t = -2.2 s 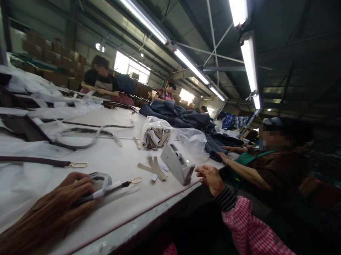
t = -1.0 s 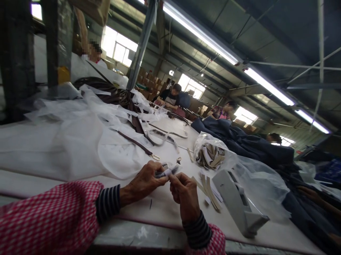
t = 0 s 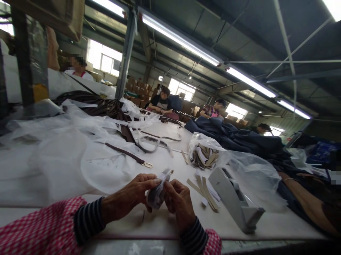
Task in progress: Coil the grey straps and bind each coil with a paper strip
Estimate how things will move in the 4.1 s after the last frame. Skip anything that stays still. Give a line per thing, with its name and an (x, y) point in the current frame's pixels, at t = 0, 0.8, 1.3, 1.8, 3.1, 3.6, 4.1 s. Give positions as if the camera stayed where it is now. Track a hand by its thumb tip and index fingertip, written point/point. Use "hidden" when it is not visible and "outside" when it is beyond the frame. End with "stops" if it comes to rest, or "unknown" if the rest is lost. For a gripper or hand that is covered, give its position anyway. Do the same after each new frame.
grey strap with metal clasps: (158, 193) (142, 180) hidden hidden hidden hidden hidden
grey strap with metal clasps: (153, 143) (153, 143) (153, 143) (160, 141) (166, 196) (198, 226) outside
right hand: (165, 182)/(168, 191) (156, 174)/(151, 173) unknown

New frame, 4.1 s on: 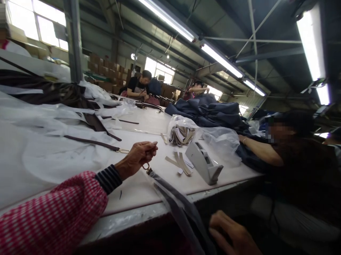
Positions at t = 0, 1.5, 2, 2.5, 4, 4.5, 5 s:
grey strap with metal clasps: (178, 209) (198, 199) (201, 182) (182, 156) (180, 132) (188, 128) (198, 177)
left hand: (159, 143)/(156, 151) (209, 206)/(194, 210) unknown
right hand: (207, 224)/(206, 225) (215, 204)/(214, 207) (232, 193)/(215, 180) (192, 166)/(183, 171) (278, 177)/(279, 181) (281, 187)/(282, 191) (223, 201)/(215, 187)

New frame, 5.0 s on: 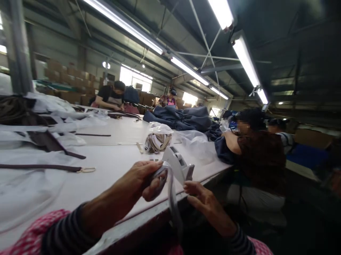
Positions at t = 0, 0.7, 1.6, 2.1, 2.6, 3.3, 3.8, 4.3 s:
grey strap with metal clasps: (168, 181) (154, 196) (152, 177) (161, 202) (147, 181) (136, 182) (124, 190) (107, 186)
left hand: (166, 161)/(159, 184) (161, 194)/(158, 200) (155, 154)/(158, 164) (159, 211)/(154, 221) (149, 159)/(151, 175) (141, 200)/(140, 198) (122, 188)/(116, 207) unknown
right hand: (188, 198)/(184, 187) (151, 254)/outside (146, 220)/(134, 226) (170, 187)/(174, 184) (157, 190)/(150, 198) (140, 219)/(141, 203) (138, 181)/(138, 192) (113, 201)/(120, 184)

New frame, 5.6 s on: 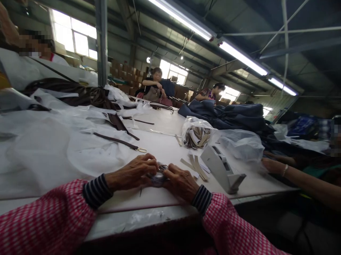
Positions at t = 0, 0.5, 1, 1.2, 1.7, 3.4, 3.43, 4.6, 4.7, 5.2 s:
grey strap with metal clasps: (159, 175) (163, 173) (161, 172) (161, 169) (162, 171) (162, 172) (163, 172) (155, 164) stops
paper strip: hidden hidden hidden hidden hidden hidden hidden hidden (197, 154) (158, 163)
left hand: (155, 183)/(158, 179) (160, 179)/(157, 179) (162, 182)/(164, 178) (162, 178)/(166, 176) (162, 180)/(158, 181) unknown
right hand: (162, 184)/(163, 177) (183, 165)/(180, 160) (162, 184)/(162, 177) (162, 184)/(161, 175) (168, 183)/(168, 183) (169, 182)/(168, 172) (173, 178)/(173, 169) unknown

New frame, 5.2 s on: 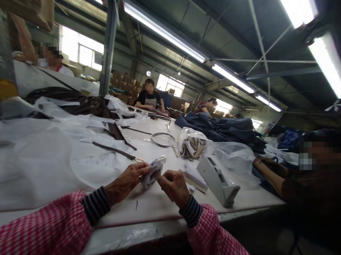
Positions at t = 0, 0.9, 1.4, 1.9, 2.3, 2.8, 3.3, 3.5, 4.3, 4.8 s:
grey strap with metal clasps: (153, 173) (157, 182) (155, 183) (151, 185) (155, 185) (154, 188) (156, 184) (156, 185) (157, 179) (157, 175)
paper strip: (156, 174) (156, 188) (153, 191) (153, 186) (154, 187) (153, 189) (153, 192) (152, 193) (154, 183) (155, 177)
left hand: (153, 167)/(154, 171) (155, 191)/(153, 193) (152, 192)/(154, 194) (153, 193)/(152, 184) (157, 194)/(164, 188) (157, 192)/(160, 190) (153, 194)/(154, 195) (152, 197)/(150, 195) unknown
right hand: (157, 175)/(161, 186) (156, 194)/(153, 198) (155, 192)/(156, 189) (155, 190)/(153, 185) (155, 186)/(154, 187) (154, 189)/(152, 192) (154, 205)/(152, 195) (154, 211)/(153, 189) (234, 180)/(237, 184) (240, 184)/(242, 189)

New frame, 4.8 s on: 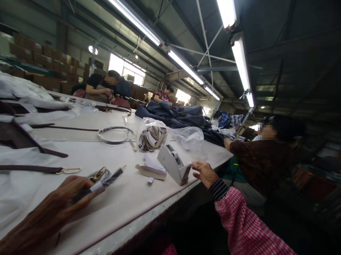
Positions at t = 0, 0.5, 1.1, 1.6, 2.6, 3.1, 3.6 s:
grey strap with metal clasps: (100, 183) (94, 181) (86, 176) (91, 176) (75, 209) (31, 194) hidden
paper strip: (96, 187) (92, 184) (86, 180) (90, 181) hidden hidden hidden
right hand: (191, 163)/(193, 166) (190, 176)/(196, 180) (86, 179)/(100, 185) (87, 182)/(101, 189) (96, 183)/(89, 178) (48, 176)/(55, 182) outside

